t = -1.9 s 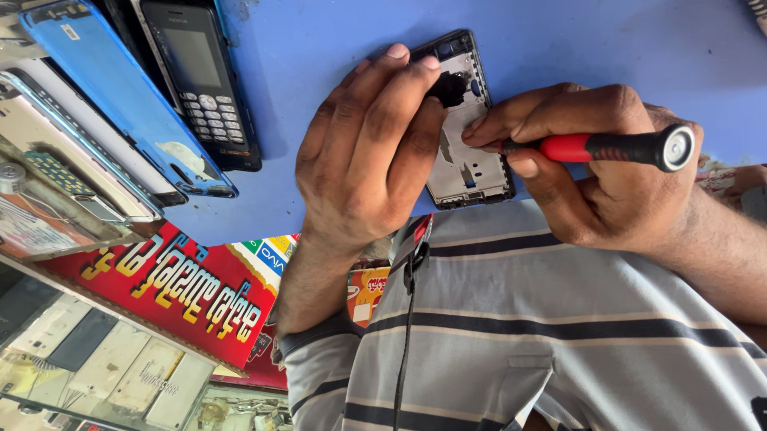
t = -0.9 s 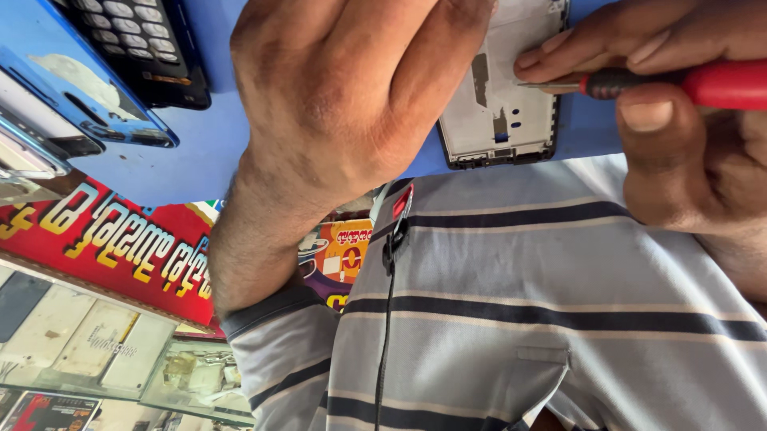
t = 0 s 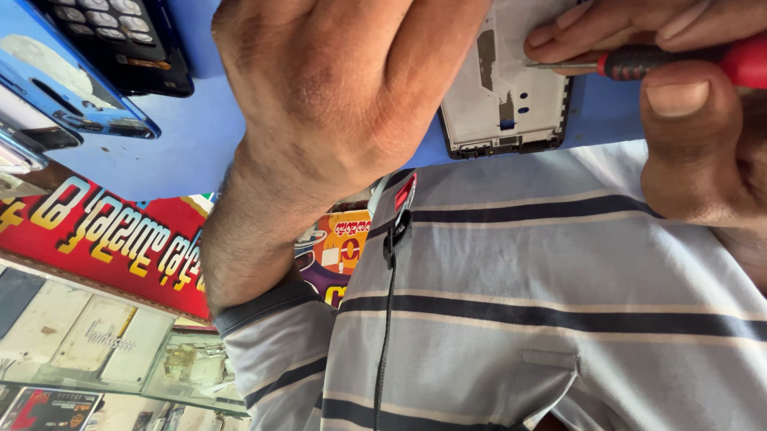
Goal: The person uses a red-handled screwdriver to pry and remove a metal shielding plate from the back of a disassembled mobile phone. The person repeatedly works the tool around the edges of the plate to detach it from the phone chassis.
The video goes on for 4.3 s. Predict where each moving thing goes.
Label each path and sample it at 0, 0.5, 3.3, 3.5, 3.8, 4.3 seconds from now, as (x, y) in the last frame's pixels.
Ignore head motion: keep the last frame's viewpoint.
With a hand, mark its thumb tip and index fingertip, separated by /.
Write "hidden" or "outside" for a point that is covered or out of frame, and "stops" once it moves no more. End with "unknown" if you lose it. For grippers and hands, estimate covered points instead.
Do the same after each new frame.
red-handled screwdriver: (719, 62) (735, 67) (690, 97) (703, 95) (725, 111) outside
black and silver phone chassis: (506, 57) (519, 61) hidden hidden (509, 90) (427, 86)
right hand: (672, 89)/(605, 47) (696, 91)/(589, 60) (603, 134)/(574, 86) (601, 128)/(577, 81) (598, 119)/(590, 76) (684, 24)/outside

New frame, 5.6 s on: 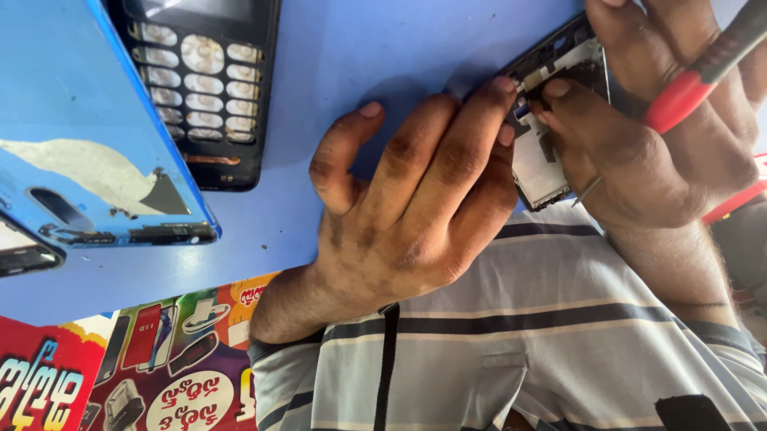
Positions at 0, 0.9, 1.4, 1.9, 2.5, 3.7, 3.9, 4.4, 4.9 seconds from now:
red-handled screwdriver: (674, 105) (692, 91) (667, 102) (673, 87) (685, 78) (682, 95) (678, 93) (630, 142) (630, 143)
black and silver phone chassis: (554, 117) (551, 108) (547, 102) stops
thin dark metal shielding plate: (563, 86) (552, 95) (560, 78) (561, 70) (576, 72) hidden hidden hidden hidden
left hand: (473, 150)/(476, 160) (470, 147)/(472, 166) (464, 147)/(466, 173) (463, 155)/(470, 169) (466, 143)/(477, 160) (464, 152)/(475, 163) (470, 143)/(480, 162) (463, 136)/(476, 166) (468, 135)/(478, 169)
right hand: (555, 101)/(563, 95) (536, 104)/(567, 86) (541, 88)/(545, 74) (523, 83)/(551, 72) (559, 98)/(573, 101) (563, 101)/(567, 86) (570, 108)/(578, 96) stops

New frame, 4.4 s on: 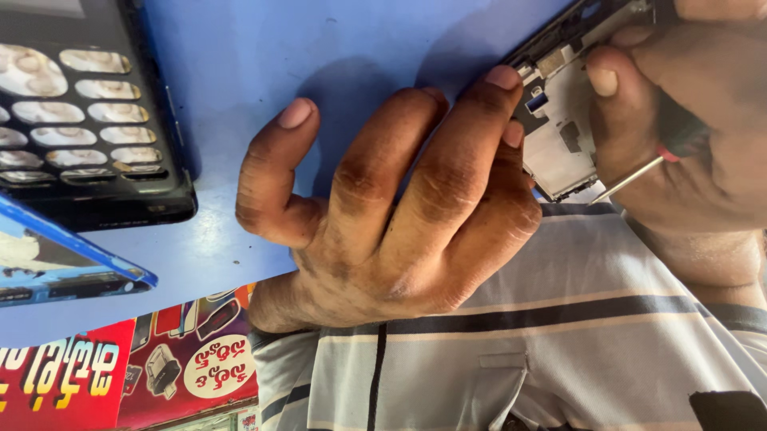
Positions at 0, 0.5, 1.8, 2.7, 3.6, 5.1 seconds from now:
red-handled screwdriver: (689, 139) (688, 138) (664, 148) (742, 249) outside hidden
black and silver phone chassis: (570, 105) (573, 108) (572, 105) (597, 151) (604, 275) (539, 169)
thin dark metal shielding plate: hidden hidden hidden (761, 112) (652, 260) (307, 83)
left hand: (463, 145)/(479, 180) (469, 145)/(482, 184) (460, 144)/(472, 192) (502, 189)/(479, 169) (530, 311)/(521, 319) (502, 270)/(468, 279)
right hand: (618, 89)/(633, 68) (611, 91)/(625, 65) (614, 89)/(621, 79) (709, 90)/(720, 75) (697, 319)/(737, 278) unknown

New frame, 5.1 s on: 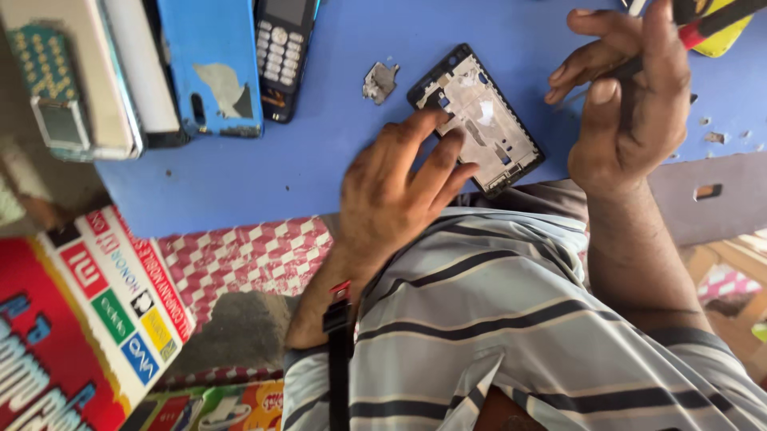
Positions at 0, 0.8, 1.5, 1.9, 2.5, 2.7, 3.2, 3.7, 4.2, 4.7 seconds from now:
red-handled screwdriver: (671, 46) (687, 40) (649, 81) (621, 43) (620, 135) (610, 116) (590, 47) (591, 39) (580, 37) (592, 41)
left hand: (471, 168)/(448, 140) (465, 190)/(443, 153) (456, 150)/(431, 138) (459, 163)/(432, 146) (456, 158)/(434, 138) (470, 157)/(439, 132) (482, 164)/(460, 117) stops
right hand: (607, 80)/(674, 18) (608, 72)/outside (592, 97)/(592, 102) (575, 55)/(572, 76) (579, 148)/(556, 153) (565, 154)/(554, 130) (543, 66)/(555, 61) (544, 57)/(556, 51) (540, 54)/(555, 43) (544, 57)/(557, 49)

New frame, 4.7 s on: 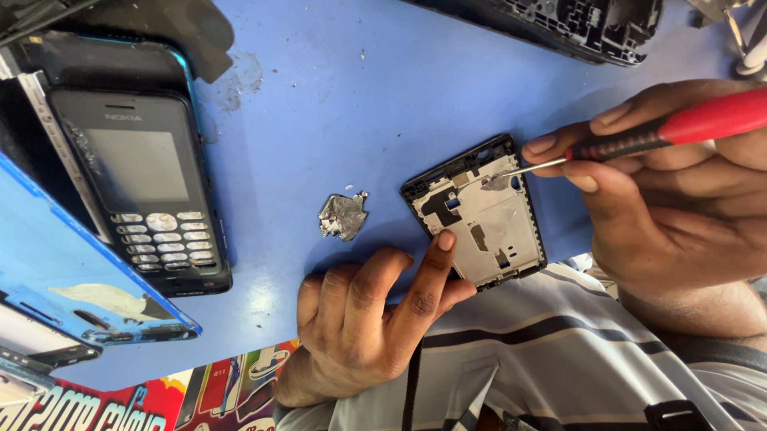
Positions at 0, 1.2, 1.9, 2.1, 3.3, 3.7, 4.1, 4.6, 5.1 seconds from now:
red-handled screwdriver: (665, 132) (648, 146) (707, 125) (716, 140) outside outside (689, 333) hidden hidden
black and silver phone chassis: (478, 215) (478, 215) (478, 215) (478, 215) (486, 238) (485, 242) (494, 254) (506, 272) (494, 269)
left hand: (476, 283)/(445, 235) (474, 286)/(444, 241) (473, 325)/(469, 323) (478, 310)/(491, 317) (450, 262)/(437, 244) (440, 270)/(450, 246) (470, 325)/(477, 316) (504, 356)/(505, 345) (472, 328)/(471, 339)
right hand: (577, 142)/(600, 122) (568, 150)/(602, 128) (641, 176)/outside (663, 197)/outside (599, 174)/(646, 110) (624, 179)/(630, 139) outside unknown

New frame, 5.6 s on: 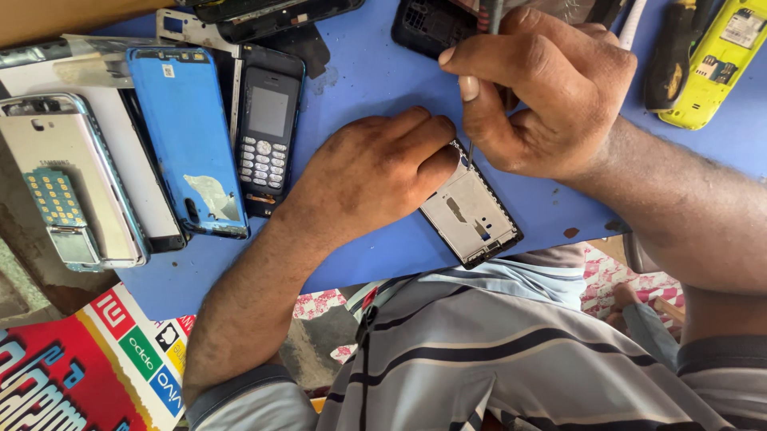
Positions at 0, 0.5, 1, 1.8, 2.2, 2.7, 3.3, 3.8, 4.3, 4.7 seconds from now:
red-handled screwdriver: (484, 54) (484, 40) (484, 39) (473, 37) (471, 39) (473, 48) (484, 86) (534, 192) (507, 190) (507, 187)
black and silver phone chassis: (464, 201) (469, 205) (465, 202) (466, 199) (469, 202) (465, 206) (456, 204) (452, 194) (448, 190) (450, 187)
left hand: (431, 170)/(426, 166) (443, 160)/(431, 159) (422, 151)/(414, 150) (430, 162)/(426, 159) (435, 157)/(427, 158) (437, 159)/(437, 142) (418, 151)/(426, 125) (408, 198)/(443, 128) (404, 196)/(432, 121) (401, 192)/(424, 126)
right hand: (473, 56)/(465, 57) (468, 58)/(462, 53) (474, 56)/(463, 56) (464, 53)/(452, 49) (467, 52)/(454, 48) (462, 59)/(448, 58) (489, 104)/(514, 78) (523, 183)/(578, 177) (498, 187)/(544, 185) (497, 184)/(532, 180)

